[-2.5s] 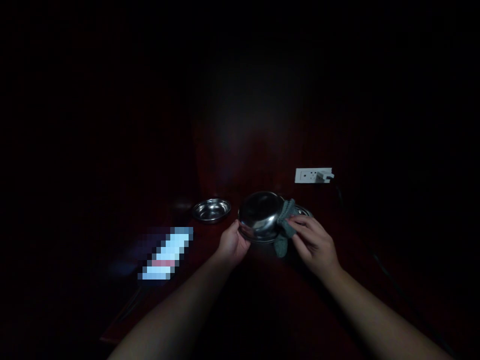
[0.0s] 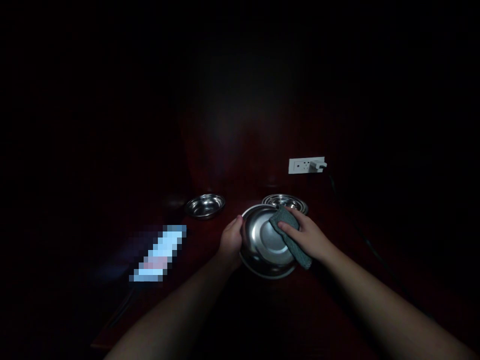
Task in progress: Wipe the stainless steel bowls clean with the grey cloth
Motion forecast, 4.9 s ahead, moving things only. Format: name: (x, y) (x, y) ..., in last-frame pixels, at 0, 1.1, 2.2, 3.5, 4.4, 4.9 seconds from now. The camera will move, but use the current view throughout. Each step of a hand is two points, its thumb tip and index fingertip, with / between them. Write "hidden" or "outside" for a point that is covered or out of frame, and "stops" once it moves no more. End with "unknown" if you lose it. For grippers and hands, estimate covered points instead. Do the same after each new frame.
stainless steel bowl: (269, 241) (263, 224) (269, 230) (269, 231) (265, 224) (266, 224)
grey cloth: (289, 234) (287, 227) (292, 233) (292, 228) stops
right hand: (278, 223)/(280, 207) (283, 218)/(284, 198) (284, 223)/(283, 198) (285, 214)/(293, 207) (283, 220)/(287, 198) (285, 219)/(288, 200)

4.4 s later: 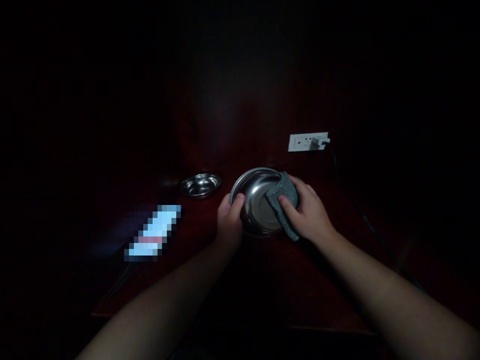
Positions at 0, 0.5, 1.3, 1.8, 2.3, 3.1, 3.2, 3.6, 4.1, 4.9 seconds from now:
left hand: (242, 194)/(246, 194) (242, 194)/(247, 195) (242, 194)/(249, 193) (240, 192)/(247, 194) (247, 197)/(250, 192) (248, 196)/(251, 195) (247, 197)/(251, 196) (247, 200)/(250, 194) (255, 206)/(253, 193) (254, 207)/(252, 192)
right hand: (279, 198)/(284, 176) (281, 197)/(286, 178) (284, 193)/(287, 179) (281, 195)/(285, 175) (284, 191)/(287, 180) (281, 195)/(283, 181) (280, 195)/(283, 181) (283, 191)/(290, 180) (284, 191)/(294, 186) (285, 190)/(292, 191)

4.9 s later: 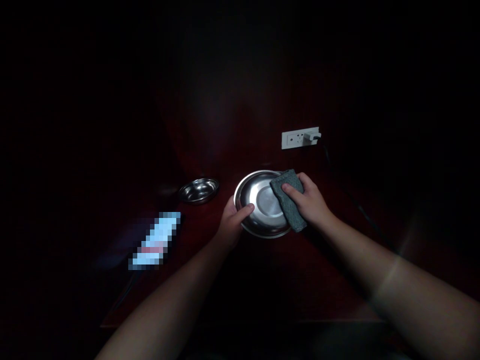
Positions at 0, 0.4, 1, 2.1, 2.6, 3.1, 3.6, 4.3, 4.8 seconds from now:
right hand: (282, 186)/(289, 187) (282, 187)/(287, 186) (281, 188)/(291, 189) (280, 190)/(287, 188) (282, 188)/(289, 188) (282, 188)/(289, 188) (280, 192)/(285, 189) (281, 193)/(285, 189) (290, 181)/(294, 176)

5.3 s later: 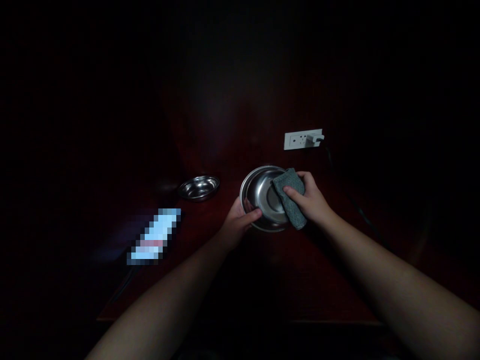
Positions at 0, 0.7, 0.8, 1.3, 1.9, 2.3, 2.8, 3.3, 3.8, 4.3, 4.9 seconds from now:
grey cloth: (290, 196) (287, 198) (287, 198) (285, 198) (283, 198) (282, 200) (278, 202) (279, 202) (293, 197) stops
left hand: (263, 211)/(260, 191) (260, 208)/(258, 192) (260, 208)/(258, 192) (259, 207)/(257, 194) (259, 206)/(242, 188) (260, 208)/(239, 186) (263, 211)/(230, 183) (262, 210)/(232, 184) (260, 206)/(241, 181) (267, 216)/(258, 191) (266, 215)/(256, 191)
right hand: (283, 188)/(292, 177) (285, 186)/(290, 180) (282, 189)/(290, 179) (275, 202)/(290, 179) (271, 206)/(290, 176) (289, 186)/(291, 175) (281, 191)/(288, 177) (282, 191)/(289, 178) (293, 182)/(303, 174) (293, 180)/(299, 178) (291, 181)/(296, 178)

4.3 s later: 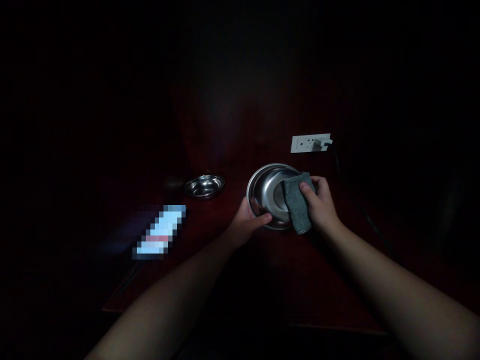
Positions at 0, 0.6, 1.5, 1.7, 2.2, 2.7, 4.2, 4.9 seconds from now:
right hand: (300, 184)/(306, 183) (298, 186)/(303, 182) (293, 190)/(299, 181) (293, 190)/(300, 181) (293, 190)/(300, 181) (294, 189)/(301, 180) (293, 192)/(300, 182) (295, 188)/(299, 185)

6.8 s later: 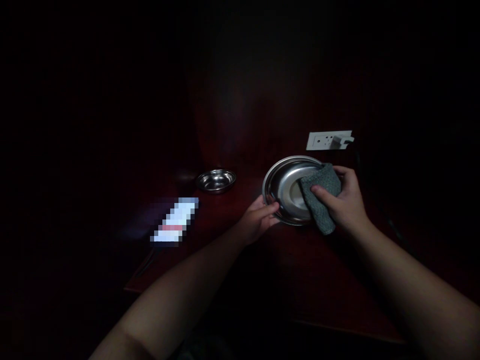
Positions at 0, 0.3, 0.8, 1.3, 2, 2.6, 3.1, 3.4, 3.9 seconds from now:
stainless steel bowl: (295, 191) (292, 193) (291, 194) (292, 195) (291, 196) (289, 205) (289, 207) stops
grey cloth: (320, 196) (317, 197) (316, 198) (316, 199) (315, 199) (312, 207) stops
right hand: (310, 189)/(327, 171) (309, 189)/(321, 173) (309, 191)/(320, 173) (308, 191)/(319, 174) (308, 192)/(317, 175) (304, 196)/(307, 183) (305, 192)/(306, 184) (307, 192)/(303, 185) (314, 184)/(308, 179)

